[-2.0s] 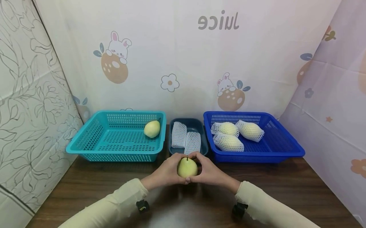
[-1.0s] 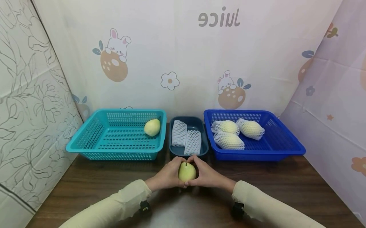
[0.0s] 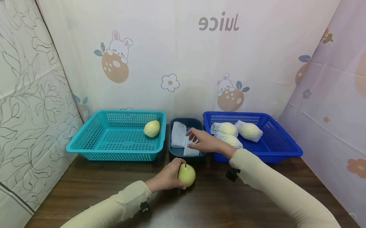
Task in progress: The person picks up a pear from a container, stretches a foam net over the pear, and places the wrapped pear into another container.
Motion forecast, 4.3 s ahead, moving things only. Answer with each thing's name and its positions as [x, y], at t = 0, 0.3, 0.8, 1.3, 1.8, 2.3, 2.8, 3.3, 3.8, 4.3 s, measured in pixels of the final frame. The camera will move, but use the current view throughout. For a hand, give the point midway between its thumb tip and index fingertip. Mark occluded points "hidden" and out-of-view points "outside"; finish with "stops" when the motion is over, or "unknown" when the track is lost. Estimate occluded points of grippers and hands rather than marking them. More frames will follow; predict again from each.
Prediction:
white foam net: [192, 145] [192, 145] [192, 145] [191, 145] [191, 145] [192, 144] [193, 140] [196, 137] [196, 149] [194, 149]
right hand: [192, 141] [193, 129] [192, 125] [194, 132] [195, 133] [195, 134] [195, 127] [197, 125] [196, 137] [197, 138]

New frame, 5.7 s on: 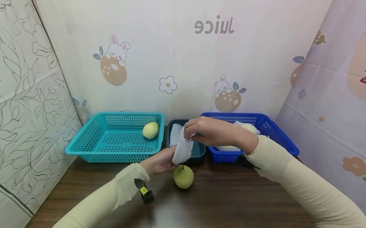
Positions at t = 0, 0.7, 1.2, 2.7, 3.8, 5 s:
white foam net: [184, 148] [183, 149] [179, 136] [182, 143] [184, 167] [183, 175]
left hand: [189, 147] [187, 145] [180, 136] [182, 138] [180, 161] [178, 170]
right hand: [194, 143] [195, 142] [201, 123] [192, 141] [195, 160] [196, 171]

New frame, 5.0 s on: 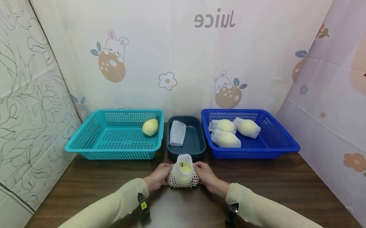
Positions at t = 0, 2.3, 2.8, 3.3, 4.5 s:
yellow-green pear: [184, 174] [184, 163] [184, 162] [185, 161] [219, 128]
white foam net: [184, 172] [183, 160] [184, 159] [184, 159] [219, 126]
right hand: [196, 168] [197, 159] [192, 156] [188, 160] [225, 129]

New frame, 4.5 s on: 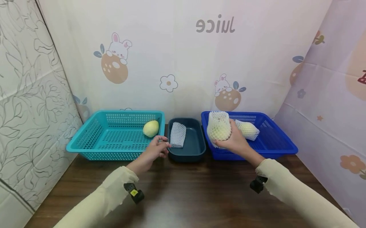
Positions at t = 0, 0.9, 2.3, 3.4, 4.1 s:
yellow-green pear: [220, 130] [255, 134] hidden [258, 144] [258, 144]
white foam net: [219, 127] [253, 132] hidden [256, 143] [256, 143]
left hand: [173, 142] [163, 151] stops
right hand: [225, 130] [260, 135] unknown

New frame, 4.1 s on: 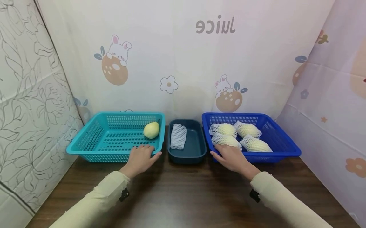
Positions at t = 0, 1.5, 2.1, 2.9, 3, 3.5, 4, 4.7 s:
yellow-green pear: [152, 130] [152, 130] [153, 130] [153, 130] [153, 130] [150, 122] [156, 119] [179, 130]
left hand: [162, 152] [157, 121] [159, 129] [159, 132] [158, 130] [158, 123] [163, 119] [186, 131]
right hand: [219, 153] [220, 155] [220, 157] [220, 157] [219, 156] [220, 157] [217, 149] [190, 132]

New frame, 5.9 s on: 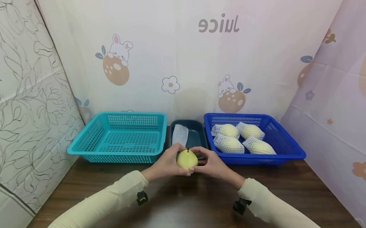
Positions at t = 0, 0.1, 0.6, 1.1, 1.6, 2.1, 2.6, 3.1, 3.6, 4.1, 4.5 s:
yellow-green pear: [187, 160] [188, 163] [189, 171] [188, 174] stops
white foam net: [180, 135] [180, 135] [180, 135] [180, 135] [180, 135] [180, 135] [180, 135] [175, 137] [178, 138] [184, 130] [190, 135]
left hand: [195, 163] [195, 165] [195, 174] [194, 178] stops
right hand: [195, 160] [195, 162] [195, 171] [194, 174] [197, 158] [189, 134] [186, 126] [184, 130] [184, 127] [185, 119] [191, 121]

